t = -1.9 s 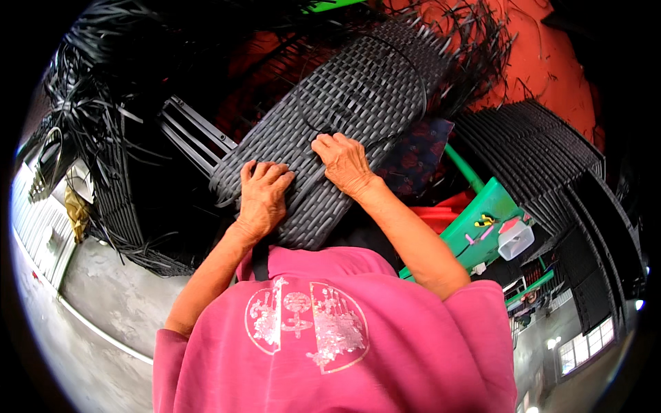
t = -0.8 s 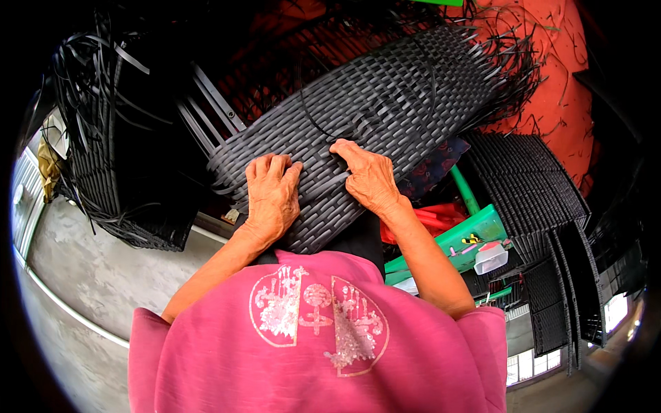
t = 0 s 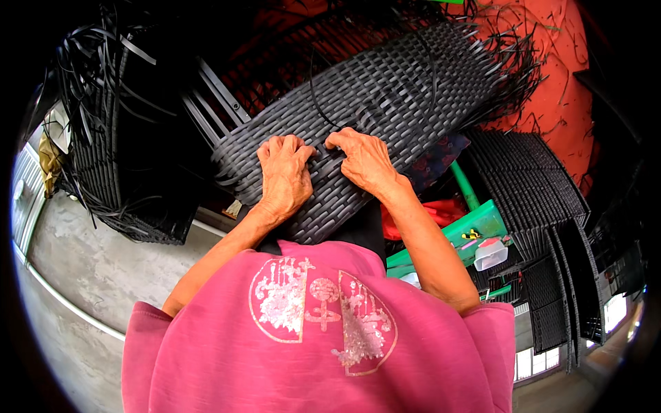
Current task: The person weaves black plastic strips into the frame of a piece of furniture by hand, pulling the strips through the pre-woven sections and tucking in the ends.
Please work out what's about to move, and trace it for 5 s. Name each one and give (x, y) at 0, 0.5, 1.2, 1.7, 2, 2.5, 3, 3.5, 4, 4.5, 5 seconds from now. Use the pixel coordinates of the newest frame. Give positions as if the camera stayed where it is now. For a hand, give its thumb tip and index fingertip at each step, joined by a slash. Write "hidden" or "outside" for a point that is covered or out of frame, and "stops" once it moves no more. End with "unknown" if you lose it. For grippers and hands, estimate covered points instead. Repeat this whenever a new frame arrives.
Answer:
black plastic weaving strip: (333, 127) (332, 127) (334, 125) (336, 128) (335, 134) (334, 143) (383, 204) (412, 153) (347, 165) (364, 164) (357, 174)
left hand: (299, 167)/(313, 153) (305, 172)/(316, 150) (307, 180)/(319, 158) (317, 158)/(323, 143) (317, 159)/(323, 141) (326, 156)/(323, 139) (329, 157)/(323, 142) (338, 164)/(323, 146) stops
right hand: (350, 153)/(333, 144) (338, 157)/(327, 144) (334, 158)/(334, 152) (343, 160)/(332, 142) (344, 158)/(332, 140) (351, 181)/(337, 155) (403, 194)/(403, 201) (442, 142)/(443, 142) (337, 188)/(337, 164) (388, 164)/(384, 153) (366, 179)/(366, 171)

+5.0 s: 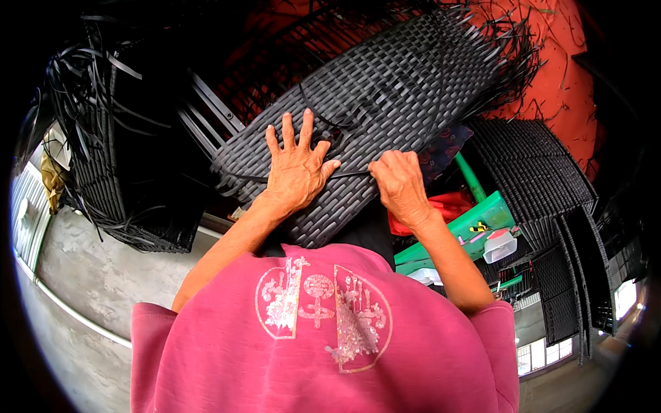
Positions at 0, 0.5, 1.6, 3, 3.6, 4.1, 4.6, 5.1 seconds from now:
black woven furniture panel: (351, 114) (349, 114) (349, 116) (350, 100) (340, 109) (331, 103) (344, 103) (345, 94)
black plastic weaving strip: (357, 173) (362, 168) (343, 181) (344, 136) (333, 136) (319, 129) (314, 133) (322, 135)
left hand: (335, 161)/(322, 144) (332, 160)/(322, 146) (327, 156)/(326, 144) (327, 149)/(317, 139) (308, 148)/(302, 137) (305, 149)/(301, 141) (314, 152)/(304, 143) (319, 147)/(308, 137)
right hand: (367, 178)/(366, 170) (377, 170)/(378, 165) (364, 185)/(354, 174) (356, 140)/(355, 138) (346, 127)/(349, 126) (332, 136)/(337, 139) (325, 126)/(329, 130) (325, 134)/(327, 132)

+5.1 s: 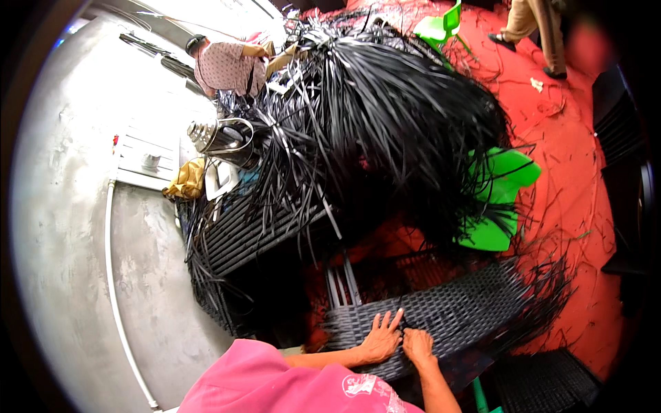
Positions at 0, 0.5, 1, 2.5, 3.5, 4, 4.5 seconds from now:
black woven furniture panel: (429, 316) (431, 316) (434, 315) (421, 330) (420, 324) (420, 324) (433, 322)
black plastic weaving strip: (403, 335) (407, 333) (409, 330) (419, 328) (407, 334) (397, 333) (394, 336)
left hand: (399, 340)/(395, 332) (399, 337)/(397, 331) (400, 334)/(400, 329) (374, 347)/(385, 340) (383, 344)/(384, 337) stops
right hand: (406, 335)/(406, 335) (407, 326)/(406, 331) (409, 325)/(411, 329) (424, 330)/(425, 330) (404, 343)/(401, 336) (401, 339)/(396, 333) (395, 338)/(401, 337)

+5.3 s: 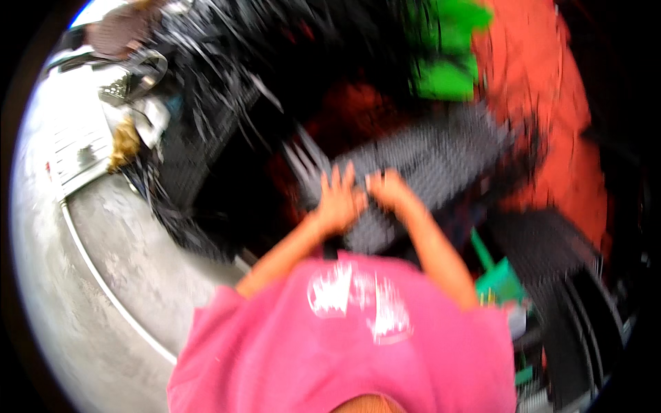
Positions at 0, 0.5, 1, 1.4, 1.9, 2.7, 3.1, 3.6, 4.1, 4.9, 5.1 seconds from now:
black woven furniture panel: (408, 170) (405, 181) (400, 181) (398, 181) stops
black plastic weaving strip: (367, 184) (390, 186) (387, 190) (386, 196) (377, 218) (406, 199) (407, 200) (405, 208) (394, 211) (392, 205) (389, 212)
left hand: (367, 203)/(363, 188) (366, 209)/(367, 203) (370, 215)/(369, 206) (365, 219)/(372, 210) (372, 209)/(368, 205) (374, 209)/(369, 206) (373, 209)/(368, 204) (371, 212)/(367, 209) (369, 215)/(373, 204) (365, 208)/(368, 203) (356, 210)/(362, 204)
right hand: (371, 182)/(373, 189) (400, 181)/(395, 187) (394, 187)/(394, 191) (391, 193)/(387, 199) (383, 222)/(383, 220) (435, 189)/(427, 190) (434, 192)/(425, 193) (424, 199)/(415, 202) (402, 210)/(401, 211) (396, 212)/(397, 211) (396, 216)/(389, 206)

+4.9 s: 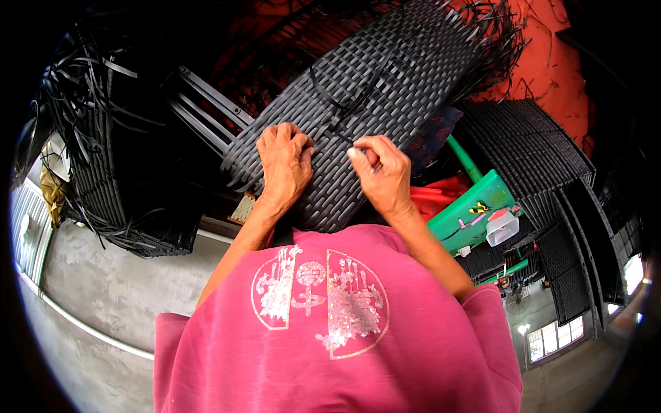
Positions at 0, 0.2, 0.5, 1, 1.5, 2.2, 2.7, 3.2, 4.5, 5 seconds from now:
black woven furniture panel: (346, 103) (347, 108) (343, 111) (345, 111) (350, 108) (354, 106) (352, 104) (353, 104) (351, 110) (341, 133)
black plastic weaving strip: (347, 141) (344, 148) (335, 145) (328, 144) (330, 138) (313, 135) (321, 133) (347, 130) (330, 115) (352, 127)
left hand: (308, 150)/(310, 142) (297, 159)/(302, 149) (290, 178)/(295, 166) (306, 165)/(313, 153) (307, 171)/(318, 151) (304, 172)/(311, 151) (305, 161)/(311, 148) (303, 159)/(318, 142) (306, 155)/(305, 153) (286, 193)/(286, 173)
right hand: (355, 152)/(357, 148) (355, 151)/(342, 140) (353, 151)/(332, 141) (341, 143)/(327, 138) (341, 155)/(337, 148) (328, 144)/(318, 131) (332, 141)/(328, 130) (360, 109)/(356, 108) (340, 113)/(338, 108) (346, 160)/(340, 157)

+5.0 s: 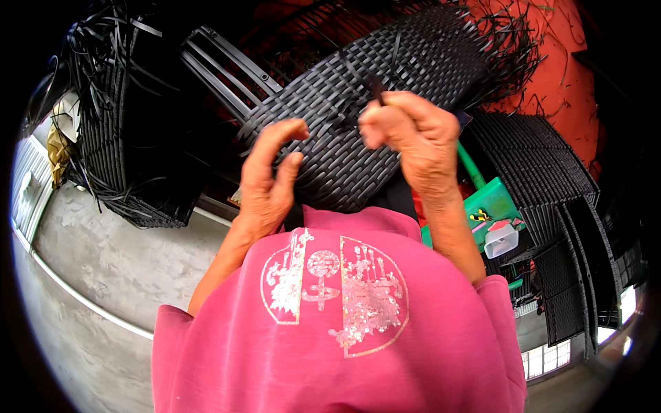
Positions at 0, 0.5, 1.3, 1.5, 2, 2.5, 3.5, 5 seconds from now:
black woven furniture panel: (364, 95) (362, 100) (355, 103) (357, 102) (352, 103) (345, 107) (349, 106) (358, 102)
black plastic weaving strip: (374, 91) (337, 147) (348, 160) (343, 152) (334, 141) (310, 151) (300, 156) (312, 138)
left hand: (300, 156)/(303, 134) (307, 172)/(314, 153) (282, 148)/(252, 137) (277, 140)/(247, 129) (276, 158)/(252, 147) (286, 168)/(283, 161) (289, 167)/(280, 161) (288, 145)/(284, 149)
right hand: (366, 120)/(360, 118) (350, 159)/(339, 143) (335, 152)/(328, 139) (336, 151)/(328, 140) (333, 143)/(333, 139) (319, 156)/(313, 144) (319, 159)/(316, 154) (358, 153)/(339, 140)

